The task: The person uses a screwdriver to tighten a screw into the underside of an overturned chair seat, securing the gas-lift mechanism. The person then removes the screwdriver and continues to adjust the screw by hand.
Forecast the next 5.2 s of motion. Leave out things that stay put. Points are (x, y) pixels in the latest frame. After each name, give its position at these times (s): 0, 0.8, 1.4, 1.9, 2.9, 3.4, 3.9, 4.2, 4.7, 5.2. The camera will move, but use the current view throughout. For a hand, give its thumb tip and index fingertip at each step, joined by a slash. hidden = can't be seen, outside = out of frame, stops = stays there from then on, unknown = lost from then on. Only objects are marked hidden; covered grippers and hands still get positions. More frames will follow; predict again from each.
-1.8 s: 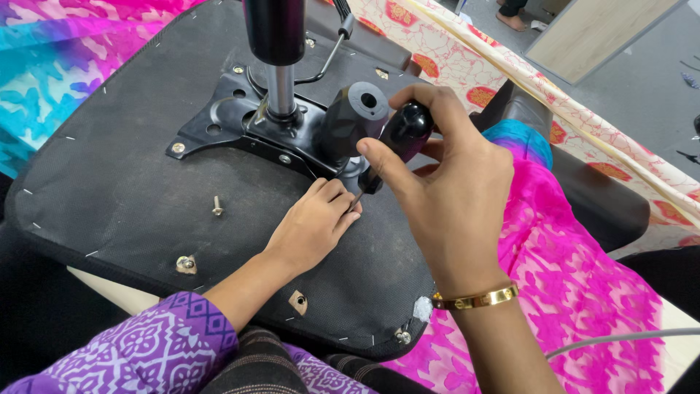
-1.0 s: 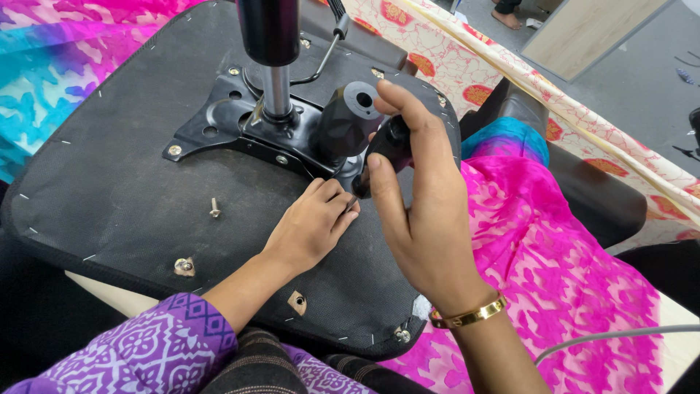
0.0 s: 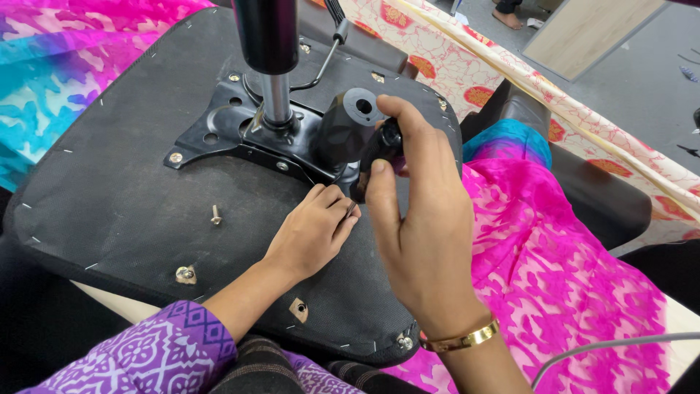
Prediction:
black-handled screwdriver: (377, 153) (389, 155) (382, 156) (387, 177) (414, 162) (387, 151) (398, 165) (392, 157) (378, 157) (416, 164)
right hand: (378, 164)/(389, 101) (375, 160)/(399, 105) (360, 157)/(396, 110) (368, 185)/(394, 114) (395, 143)/(435, 126) (371, 157)/(382, 100) (372, 143)/(406, 128) (381, 162)/(397, 104) (351, 160)/(369, 113) (394, 157)/(444, 119)

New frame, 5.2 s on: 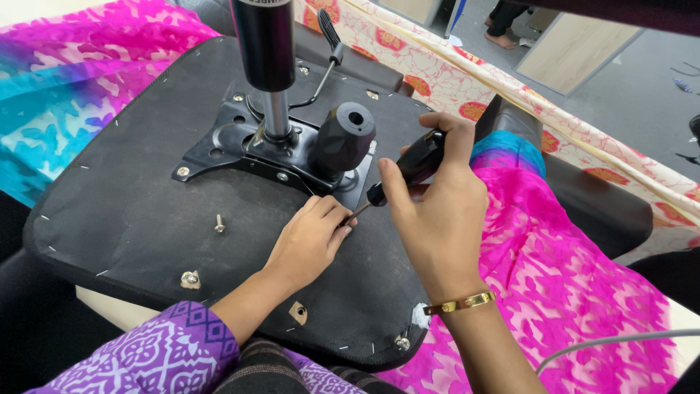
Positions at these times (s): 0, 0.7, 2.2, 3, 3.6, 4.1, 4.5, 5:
black-handled screwdriver: (407, 170) (454, 224) (398, 275) (326, 262) (355, 246) (361, 254) (352, 263) (336, 263)
left hand: (349, 228)/(348, 222) (337, 323)/(354, 274) (234, 282)/(217, 248) (266, 268)/(257, 258) (295, 317)/(296, 304) (308, 314)/(311, 303) (299, 303)/(303, 297) (302, 305)/(317, 289)
right hand: (386, 164)/(429, 128) (479, 217)/(512, 229) (407, 251)/(454, 225) (309, 242)/(332, 215) (343, 226)/(377, 199) (347, 232)/(385, 206) (336, 245)/(377, 217) (315, 255)/(349, 221)

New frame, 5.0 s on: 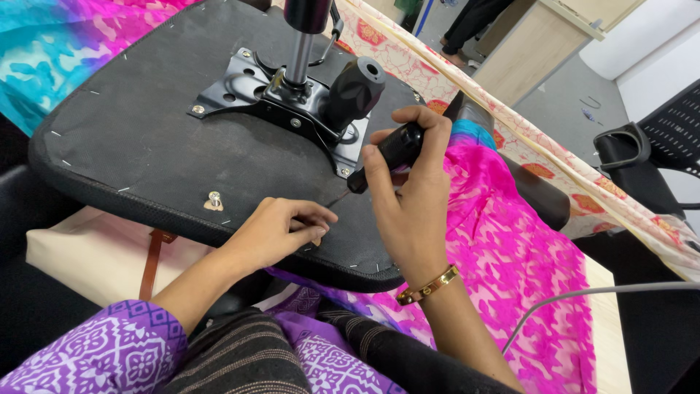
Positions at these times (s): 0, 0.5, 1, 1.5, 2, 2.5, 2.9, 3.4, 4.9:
black-handled screwdriver: (387, 155) (389, 152) (410, 160) (406, 162) (391, 169) (390, 169) (393, 166) (385, 170) (375, 178)
right hand: (370, 150)/(402, 120) (373, 143)/(403, 111) (395, 152)/(431, 125) (388, 158)/(424, 130) (374, 165)/(408, 133) (373, 161)/(408, 131) (376, 159)/(413, 130) (367, 166)/(399, 135) (356, 177)/(385, 125)

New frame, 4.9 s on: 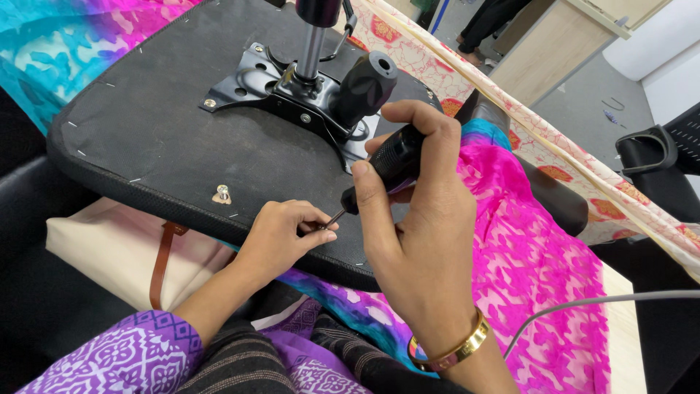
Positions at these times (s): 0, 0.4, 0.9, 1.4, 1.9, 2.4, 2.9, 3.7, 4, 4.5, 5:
black-handled screwdriver: (383, 170) (374, 164) (368, 142) (372, 150) (396, 163) (383, 169) (381, 170) (376, 168) (370, 169) (377, 185) (377, 163)
left hand: (333, 238)/(332, 225) (332, 236)/(331, 227) (340, 232)/(335, 225) (345, 226)/(335, 221) stops
right hand: (364, 168)/(395, 116) (347, 157)/(381, 105) (360, 142)/(379, 79) (345, 128)/(380, 100) (376, 132)/(443, 117) (405, 169)/(438, 93) (397, 146)/(414, 105) (388, 139)/(412, 109) (377, 142)/(406, 108) (385, 137)/(420, 126) (391, 166)/(417, 110)

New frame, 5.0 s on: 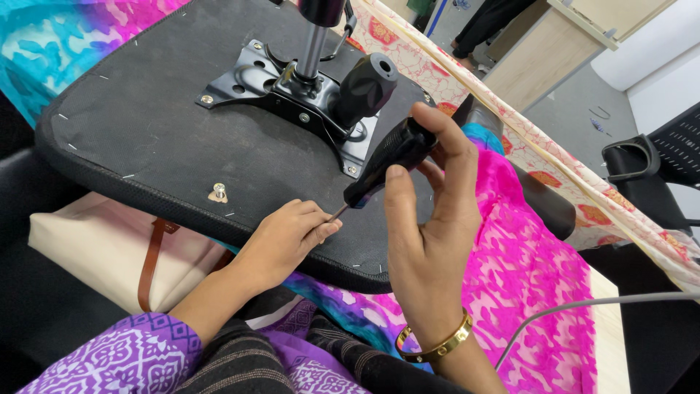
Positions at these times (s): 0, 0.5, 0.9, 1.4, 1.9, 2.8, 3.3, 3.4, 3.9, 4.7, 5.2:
black-handled screwdriver: (381, 169) (385, 167) (381, 177) (375, 175) (379, 197) (393, 178) (383, 186) (384, 184) (388, 184) (386, 183) (391, 185)
left hand: (339, 229)/(336, 224) (336, 223)/(333, 216) (340, 226)/(321, 224) (341, 227)/(333, 225) (341, 233)/(326, 228) (340, 231)/(335, 227) (329, 240)/(334, 228) (330, 239)/(334, 228) (332, 243)/(332, 230) (338, 242)/(324, 233) (338, 239)/(321, 236)
right hand: (394, 172)/(423, 116) (421, 157)/(442, 123) (398, 155)/(447, 138) (400, 174)/(426, 109) (386, 168)/(441, 139) (432, 180)/(453, 116) (390, 166)/(435, 138) (393, 171)/(439, 139) (408, 173)/(433, 127) (408, 177)/(428, 128) (419, 166)/(423, 129)

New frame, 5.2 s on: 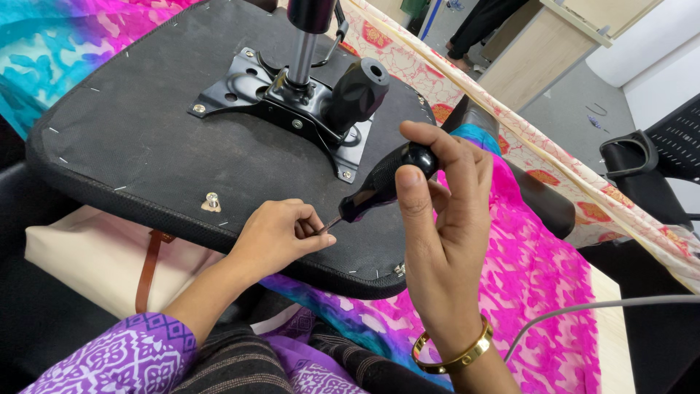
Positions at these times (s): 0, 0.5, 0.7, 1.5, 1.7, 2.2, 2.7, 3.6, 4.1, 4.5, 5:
right hand: (404, 167)/(407, 130) (418, 170)/(409, 123) (381, 169)/(401, 133) (398, 161)/(431, 143) (385, 164)/(444, 155) (411, 176)/(444, 108) (409, 176)/(424, 106) (395, 169)/(433, 137) (399, 159)/(427, 127) (415, 165)/(431, 130) (415, 180)/(424, 132)

